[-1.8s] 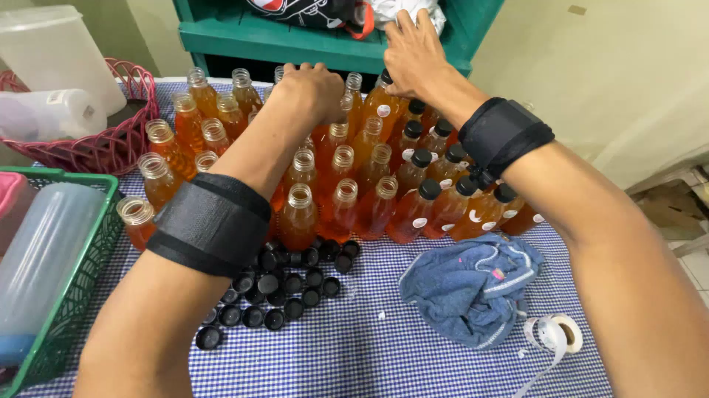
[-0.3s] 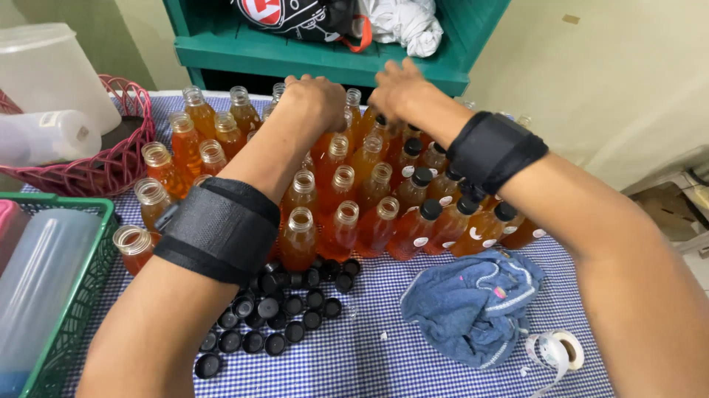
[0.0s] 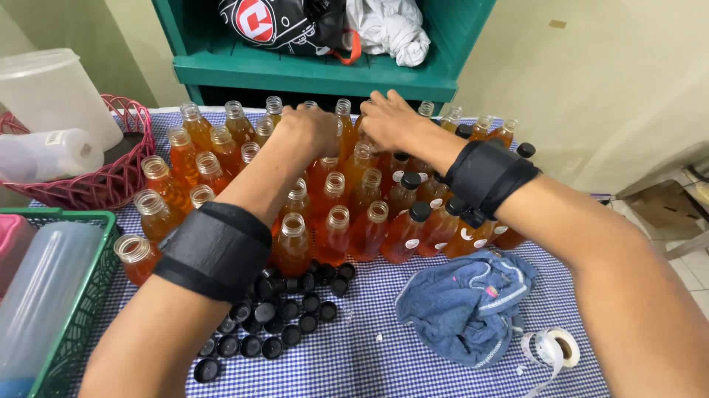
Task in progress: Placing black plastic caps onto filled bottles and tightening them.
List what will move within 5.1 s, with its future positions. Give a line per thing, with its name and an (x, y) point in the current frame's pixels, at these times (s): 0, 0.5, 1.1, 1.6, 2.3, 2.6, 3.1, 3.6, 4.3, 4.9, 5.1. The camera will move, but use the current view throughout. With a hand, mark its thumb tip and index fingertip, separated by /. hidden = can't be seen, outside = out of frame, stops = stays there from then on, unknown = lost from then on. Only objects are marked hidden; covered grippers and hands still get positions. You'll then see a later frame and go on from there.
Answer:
bottle of yellow-orange juice: (358, 168) (360, 169) (383, 113) (427, 293) (400, 333) (387, 326) (392, 326) (387, 323) stops
left hand: (332, 149)/(324, 134) (329, 161)/(314, 139) (345, 172)/(341, 132) (418, 303)/(388, 236) (388, 347)/(376, 299) (377, 339)/(368, 294) (369, 328)/(359, 288) (257, 389)/(243, 359) outside/(196, 371) (240, 378)/(233, 351) (295, 361)/(295, 329)
right hand: (371, 152)/(368, 138) (372, 157)/(377, 142) (408, 82)/(412, 50) (450, 264)/(450, 230) (420, 340)/(422, 308) (412, 336)/(415, 306) (405, 322)/(409, 297) (402, 324)/(404, 295) (388, 347)/(382, 299) (375, 370)/(366, 319) (380, 359)/(376, 312)

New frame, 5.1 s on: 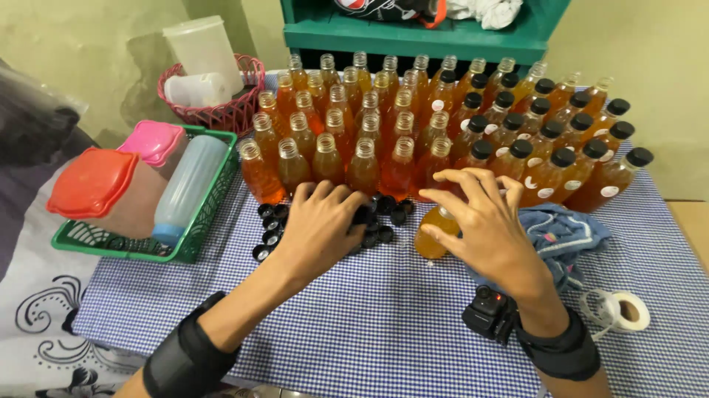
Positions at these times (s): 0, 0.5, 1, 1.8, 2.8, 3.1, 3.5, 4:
black plastic cap: (363, 213) (469, 178) (461, 202) stops
left hand: (359, 226)/(362, 201) (466, 195)/(461, 165) (432, 237)/(427, 199) (436, 237)/(420, 218) (435, 234)/(424, 217) stops
right hand: (426, 232)/(427, 193) (468, 203)/(477, 166) (461, 220)/(455, 191) (461, 219)/(456, 193) (453, 217)/(465, 189) (457, 219)/(455, 194) (452, 219)/(459, 195) (455, 221)/(467, 195)

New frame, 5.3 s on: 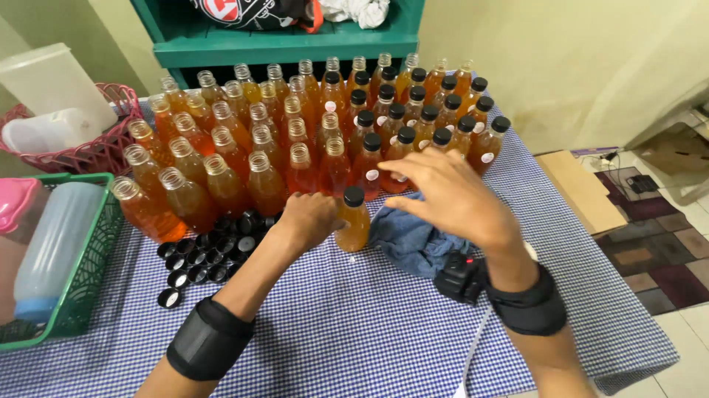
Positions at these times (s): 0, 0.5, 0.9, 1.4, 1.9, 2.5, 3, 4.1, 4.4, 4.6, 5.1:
crumpled blue cloth: (421, 239) (443, 223) (445, 229) (462, 220) stops
white sticker roll with trailing strip: (530, 253) (530, 253) (530, 253) (530, 253) (530, 253) (516, 264) (486, 261) (468, 260) (503, 259) (529, 258) (529, 258)
left hand: (344, 227)/(330, 212) (403, 249)/(410, 235) (434, 226)/(430, 226) (449, 199)/(453, 187) (496, 238)/(494, 229) (492, 297)/(494, 286) (460, 311)/(462, 297) (442, 288)/(436, 282) (425, 301)/(416, 299) (413, 306)/(404, 300) (409, 336)/(401, 303)
right hand: (386, 207)/(382, 162) (483, 221)/(476, 201) (485, 215)/(484, 184) (503, 203)/(509, 189) (534, 235)/(531, 217) (527, 279)/(510, 252) (490, 276)/(485, 249) (461, 269)/(469, 253) (468, 280)/(461, 260) (448, 300)/(441, 285) (438, 309)/(428, 294)

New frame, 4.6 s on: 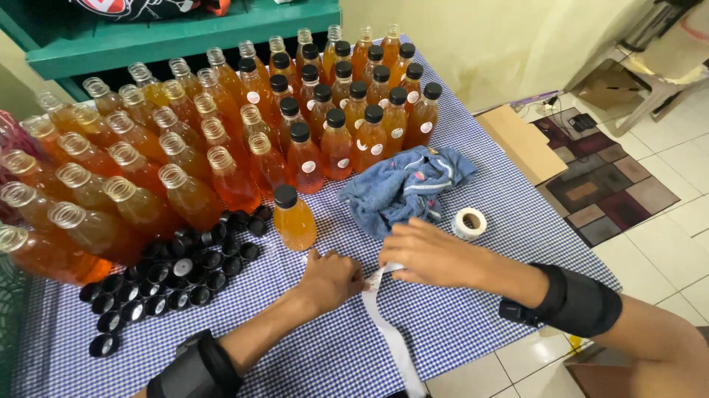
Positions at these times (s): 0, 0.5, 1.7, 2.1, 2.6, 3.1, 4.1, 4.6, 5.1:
white sticker roll with trailing strip: (470, 223) (470, 223) (469, 220) (471, 221) (473, 218) (470, 212) (457, 217) (450, 217) (468, 223)
left hand: (366, 290)/(357, 285) (364, 321)/(353, 290) (386, 281)/(369, 262) (378, 283)/(365, 272) (374, 286)/(365, 274) (370, 313)/(367, 287) (322, 327)/(342, 292) (325, 335)/(318, 308) (359, 319)/(353, 304)
right hand: (396, 280)/(387, 265) (390, 289)/(378, 275) (471, 222)/(466, 207) (471, 221)/(464, 208) (473, 226)/(469, 202) (468, 234)/(465, 199) (436, 243)/(428, 228) (441, 239)/(436, 226) (386, 292)/(378, 272)

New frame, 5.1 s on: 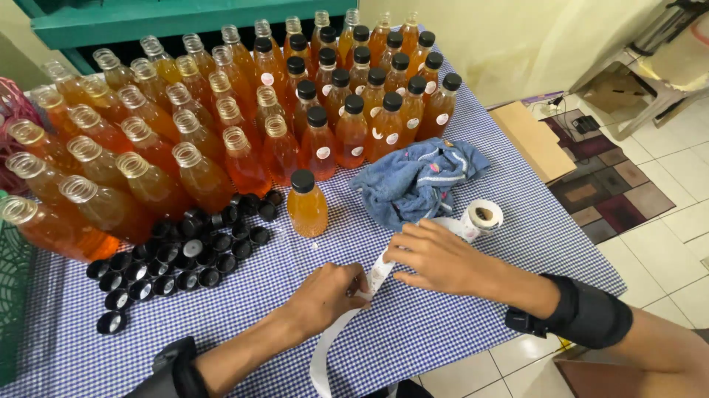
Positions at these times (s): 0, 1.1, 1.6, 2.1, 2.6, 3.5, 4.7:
small round white sticker: hidden (360, 298) (356, 300) (357, 302) (357, 302) (353, 301) (327, 267)
left hand: (368, 306)/(362, 291) (326, 329)/(336, 309) (330, 341)/(339, 307) (331, 364)/(339, 311) (339, 385)/(334, 314) (342, 392)/(337, 315) (317, 271)/(315, 263)
right hand: (396, 280)/(389, 261) (364, 309)/(365, 292) (358, 313)/(360, 295) (357, 314)/(358, 295) (362, 315)/(362, 294) (360, 305)/(364, 293) (341, 271)/(331, 256)

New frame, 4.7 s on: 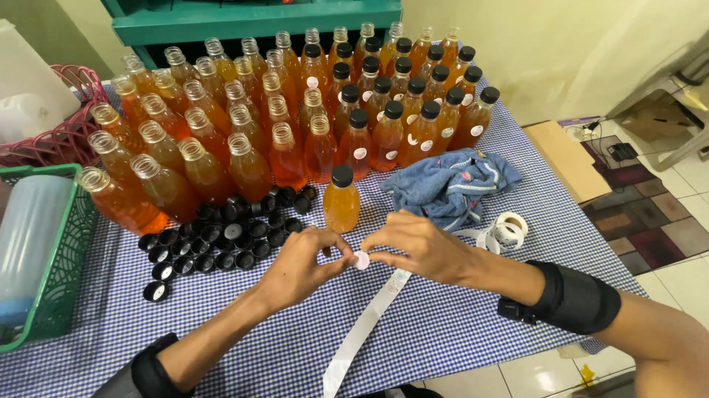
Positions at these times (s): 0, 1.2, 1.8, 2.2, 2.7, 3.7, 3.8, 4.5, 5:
small round white sticker: (361, 260) (349, 207) (355, 208) (353, 208) (349, 212) (357, 208) (358, 210) (362, 229) (354, 221)
left hand: (351, 263)/(349, 256) (339, 219)/(337, 212) (326, 221)/(333, 174) (336, 216)/(328, 176) (335, 221)/(321, 182) (353, 219)/(345, 212) (355, 219)/(344, 215) (356, 242)/(349, 235) (344, 234)/(341, 223)
right hand: (375, 265)/(367, 249) (356, 211)/(359, 202) (365, 215)/(368, 205) (364, 214)/(365, 205) (359, 214)/(358, 208) (366, 216)/(367, 212) (369, 220)/(367, 211) (369, 231)/(368, 220) (363, 225)/(367, 219)

